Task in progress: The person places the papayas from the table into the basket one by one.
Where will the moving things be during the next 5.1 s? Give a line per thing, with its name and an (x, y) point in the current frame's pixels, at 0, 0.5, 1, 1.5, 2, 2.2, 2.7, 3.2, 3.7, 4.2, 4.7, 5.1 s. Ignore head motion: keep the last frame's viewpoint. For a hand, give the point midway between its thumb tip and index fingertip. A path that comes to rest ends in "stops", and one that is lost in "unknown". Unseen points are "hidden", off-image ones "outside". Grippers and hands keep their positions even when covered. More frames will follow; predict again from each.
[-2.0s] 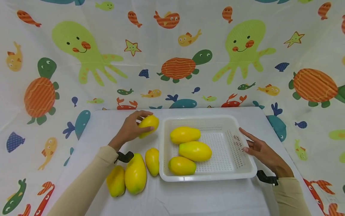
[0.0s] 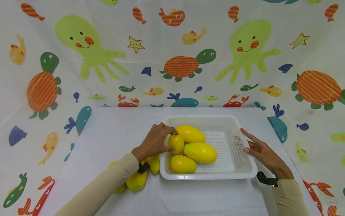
large yellow papaya: (136, 175) (136, 175) (136, 175) (136, 175) (136, 175) (137, 172) (137, 174) (138, 176) (140, 173) (147, 164) (161, 155) (175, 143)
left hand: (174, 143) (170, 138) (158, 138) (147, 150) (138, 165) (136, 167) (136, 173) (136, 175) (138, 172) (144, 162) (157, 153) (171, 143)

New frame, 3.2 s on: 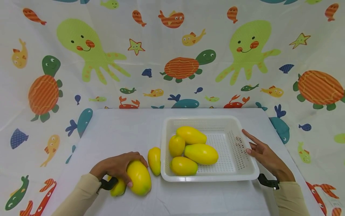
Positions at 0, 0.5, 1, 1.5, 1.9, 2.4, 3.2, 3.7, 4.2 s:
large yellow papaya: (139, 178) (141, 175) (147, 166) (160, 156) (175, 145) (193, 137) (207, 131) (211, 131) (227, 144)
left hand: (137, 177) (139, 173) (145, 164) (157, 155) (172, 144) (187, 135) (203, 129) stops

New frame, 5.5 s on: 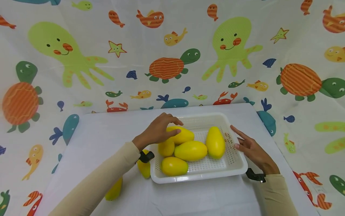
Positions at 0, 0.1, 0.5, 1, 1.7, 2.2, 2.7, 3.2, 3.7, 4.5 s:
medium yellow papaya: (114, 187) (114, 187) (114, 187) (114, 187) (114, 187) (107, 189) (109, 191) (114, 183) (122, 172) (144, 157)
left hand: (178, 129) (173, 129) (154, 131) (132, 145) (112, 170) (109, 181) (111, 185) (113, 177) (121, 166) (141, 152)

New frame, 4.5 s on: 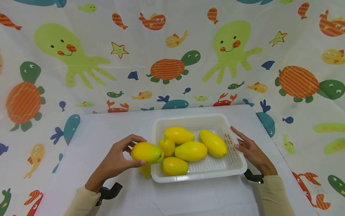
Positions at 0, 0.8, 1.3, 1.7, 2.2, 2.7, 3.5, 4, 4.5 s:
medium yellow papaya: (147, 153) (177, 150) (194, 153) (201, 157) (202, 162) (202, 163) (204, 163) stops
left hand: (142, 151) (174, 150) (192, 153) (199, 157) (200, 162) (197, 162) (201, 163) (199, 165) (197, 156)

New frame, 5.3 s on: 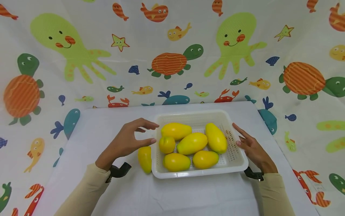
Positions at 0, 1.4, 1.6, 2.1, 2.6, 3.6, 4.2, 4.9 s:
tapered yellow papaya: (145, 159) (145, 160) (145, 161) (138, 161) (131, 152) (178, 124) (192, 122) (198, 123)
left hand: (153, 135) (142, 156) (143, 156) (132, 156) (122, 147) (170, 118) (189, 119) (191, 121)

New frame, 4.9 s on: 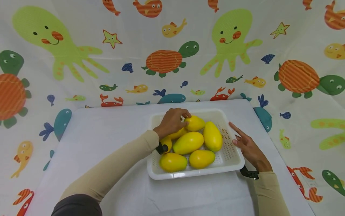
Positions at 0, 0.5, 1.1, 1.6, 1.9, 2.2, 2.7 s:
tapered yellow papaya: (194, 124) (193, 124) (179, 122) stops
white plastic basket: (195, 143) (195, 143) (195, 143) (195, 143) (193, 142) (188, 144) (181, 148)
left hand: (187, 121) (188, 123) (170, 122) (146, 129) (144, 133) (139, 136) (131, 144)
right hand: (228, 132) (228, 131) (227, 131) (228, 129) (226, 130) (221, 131) (215, 135)

